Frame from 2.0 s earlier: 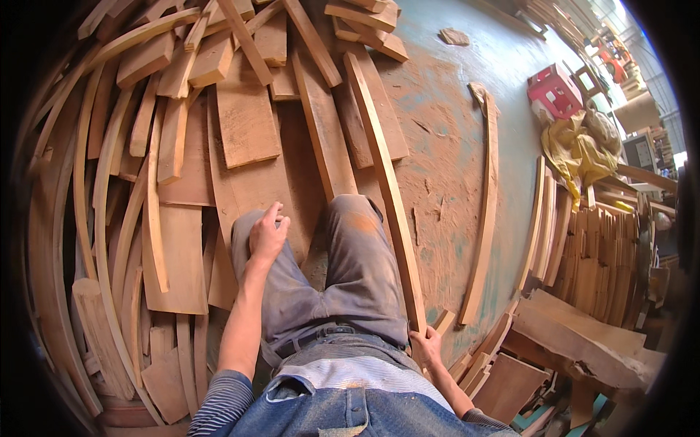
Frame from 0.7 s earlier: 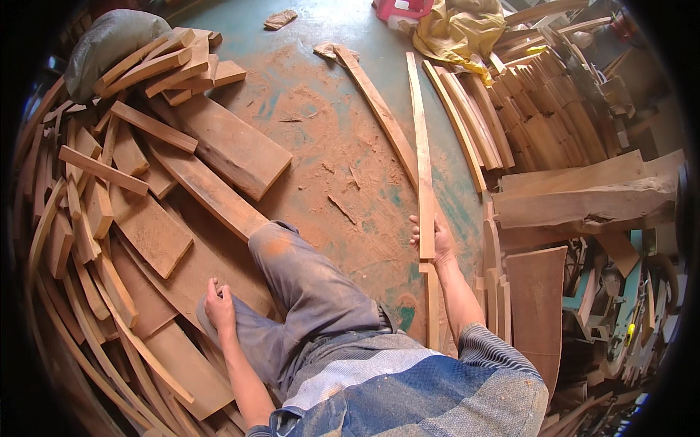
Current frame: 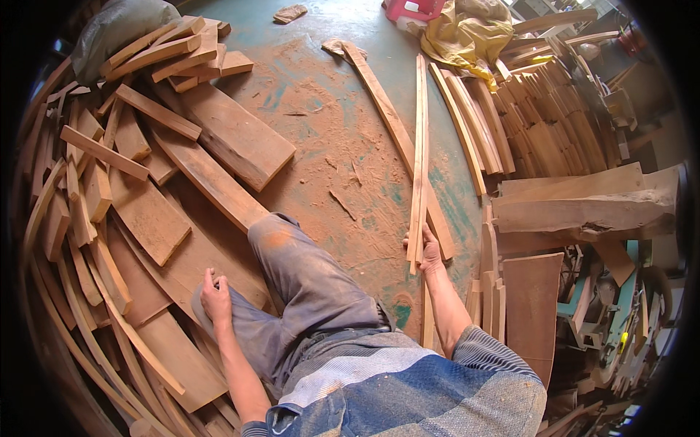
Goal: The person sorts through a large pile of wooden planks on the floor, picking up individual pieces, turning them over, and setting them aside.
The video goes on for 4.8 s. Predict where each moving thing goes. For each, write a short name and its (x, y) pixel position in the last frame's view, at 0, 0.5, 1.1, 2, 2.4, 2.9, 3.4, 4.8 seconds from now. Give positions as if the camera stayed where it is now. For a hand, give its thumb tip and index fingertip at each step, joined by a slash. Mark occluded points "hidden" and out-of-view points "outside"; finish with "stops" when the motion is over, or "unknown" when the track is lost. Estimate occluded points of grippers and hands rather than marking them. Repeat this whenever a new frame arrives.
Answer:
long narrow wooden strip: (420, 162) (416, 162) (415, 164) (415, 165) (407, 168) (402, 168) (422, 144) (437, 116)
left hand: (221, 278)/(212, 270) (221, 278)/(212, 270) (222, 278)/(213, 270) (222, 278)/(212, 271) (220, 277)/(210, 269) (220, 276)/(211, 269) (221, 280)/(212, 270) (162, 343)/(154, 347)
right hand: (426, 223)/(409, 227) (420, 225)/(398, 228) (419, 223)/(400, 230) (413, 228)/(397, 232) (400, 228)/(386, 233) (395, 225)/(382, 229) (416, 223)/(421, 225) (367, 240)/(366, 235)

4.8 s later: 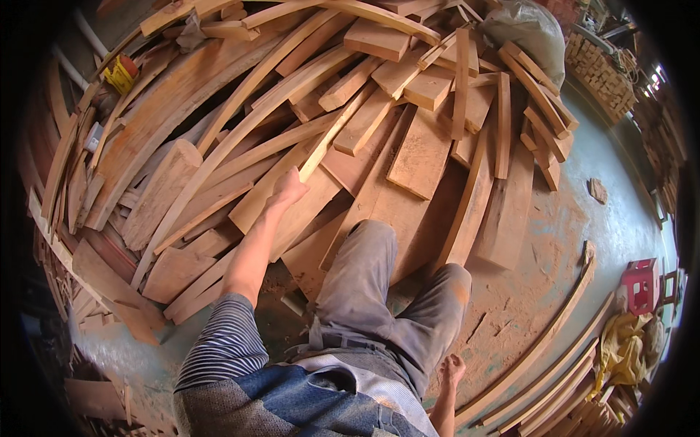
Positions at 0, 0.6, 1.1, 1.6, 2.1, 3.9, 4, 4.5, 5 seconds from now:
short split pale wooden stick: (437, 51) (437, 51) (437, 51) (437, 51) (451, 42) (530, 279) (534, 291) (534, 294) (540, 288)
left hand: (304, 185)/(294, 175) (303, 189)/(297, 181) (317, 198)/(308, 188) (398, 110)/(388, 87) (433, 73)/(427, 70) (448, 299)/(458, 310) (467, 297)/(479, 311) (492, 285)/(503, 300) (502, 274)/(516, 289)
right hand: (447, 357)/(450, 354) (468, 278)/(473, 270) (433, 262)/(437, 252) (446, 265)/(448, 257) (445, 264)/(447, 259) (490, 271)/(492, 264) (503, 273)/(500, 268) (523, 288)/(508, 271) (530, 282)/(515, 267)

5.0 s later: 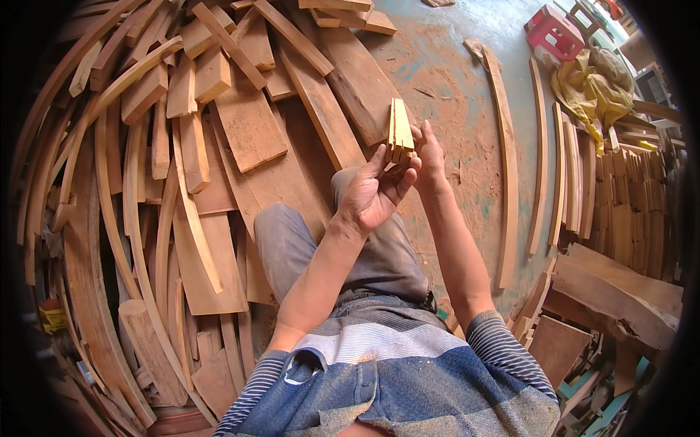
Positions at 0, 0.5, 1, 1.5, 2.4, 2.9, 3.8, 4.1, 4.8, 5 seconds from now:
short split pale wooden stick: (399, 131) (438, 180) (572, 163) (548, 192) stops
short smooth curved wooden batten: (230, 46) (230, 46) (230, 46) (230, 46) (230, 46) (226, 36) (279, 44) (296, 73) (237, 197) (225, 230)
short rough-edged wooden batten: (294, 37) (294, 37) (294, 37) (294, 37) (294, 37) (294, 37) (307, 36) (334, 71) (287, 156) (276, 186)
left hand: (376, 148)/(404, 146) (394, 219)/(394, 214) (209, 215)/(191, 208) (204, 219)/(189, 219) (214, 218)/(204, 215) (211, 225)/(201, 222) (209, 227)/(201, 223) (212, 227)/(203, 223) (265, 178)/(283, 160) (264, 199)/(273, 182)
right hand: (425, 123)/(399, 124) (418, 199)/(422, 186) (553, 204)/(563, 200) (388, 186)/(389, 174) (292, 112)/(300, 103) (264, 73)/(272, 65) (321, 75)/(328, 65) (340, 98)/(340, 101) (339, 240)/(327, 221) (326, 239)/(313, 232)

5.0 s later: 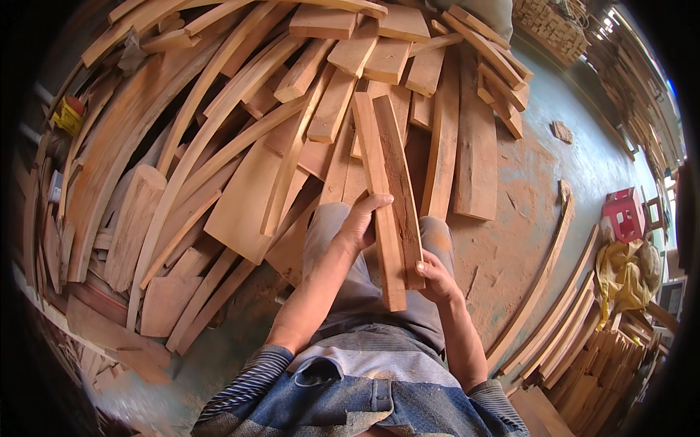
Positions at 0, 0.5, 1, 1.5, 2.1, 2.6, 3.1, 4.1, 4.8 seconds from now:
short smooth curved wooden batten: (380, 200) (372, 206) (413, 228) (413, 218) (416, 209) (387, 176) (353, 192) (274, 189) (224, 298)
short rough-edged wooden batten: (401, 193) (394, 193) (473, 219) (577, 324) (567, 327) (567, 327) hidden hidden hidden
left hand: (389, 196)/(396, 188) (374, 213)/(385, 191) (394, 213)/(396, 197) (383, 192)/(391, 195) (382, 187)/(394, 186) (378, 197)/(385, 190) (366, 201)/(383, 202) (357, 223)/(340, 202) (299, 302)/(280, 282)
right hand: (419, 263)/(398, 248) (408, 264)/(395, 248) (472, 248)/(454, 247) (558, 335)/(558, 343) (439, 240)/(440, 229) (404, 263)/(411, 240) (410, 247)/(377, 257) (382, 265)/(381, 236) (394, 200)/(398, 202)

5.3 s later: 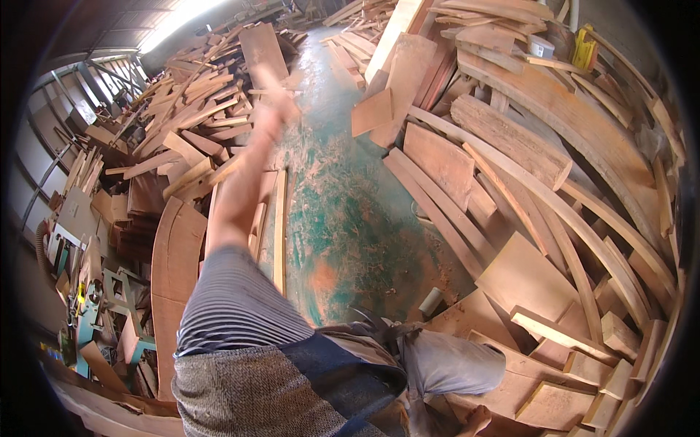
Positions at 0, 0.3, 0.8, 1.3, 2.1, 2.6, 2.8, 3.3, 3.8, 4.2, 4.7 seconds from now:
flat rectangular board with a knot: (600, 410) (600, 410) (600, 410) (600, 410) (600, 410) (600, 410) (600, 415) (572, 436) outside outside outside
left hand: (289, 116)/(282, 124) (307, 127)/(283, 113) (524, 281)/(532, 256) (540, 333)/(555, 319) (543, 314)/(561, 305) (535, 317)/(554, 305) (532, 321)/(551, 311) (536, 318)/(555, 308) (541, 314)/(559, 304) (543, 315)/(563, 303) (543, 309)/(562, 298)
right hand: (481, 408)/(477, 410) (481, 408)/(475, 409) outside outside outside (546, 433)/(540, 429) (586, 427)/(577, 426) outside outside outside outside

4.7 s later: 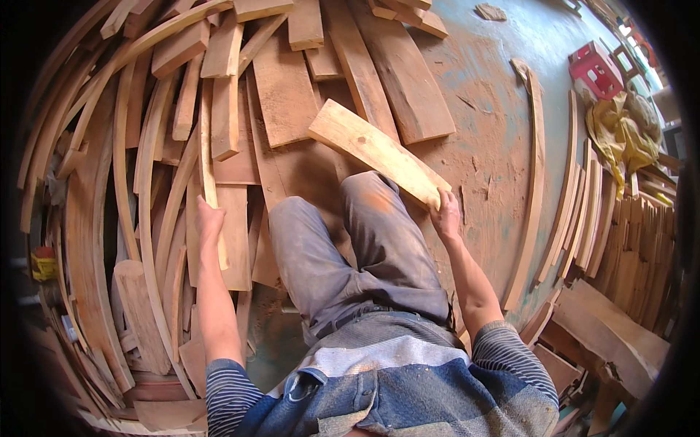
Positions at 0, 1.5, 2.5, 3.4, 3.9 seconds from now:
flat rectangular board with a knot: (380, 153) (379, 154) (375, 156) (397, 116) (397, 116)
left hand: (220, 210)/(202, 195) (220, 211)/(209, 199) (226, 213)/(208, 199) (230, 224)/(208, 211) (238, 233)/(215, 217)
right hand: (431, 205)/(440, 188) (407, 178)/(444, 181) (385, 174)/(382, 127) (323, 56)/(323, 32) (267, 17)/(260, 6)

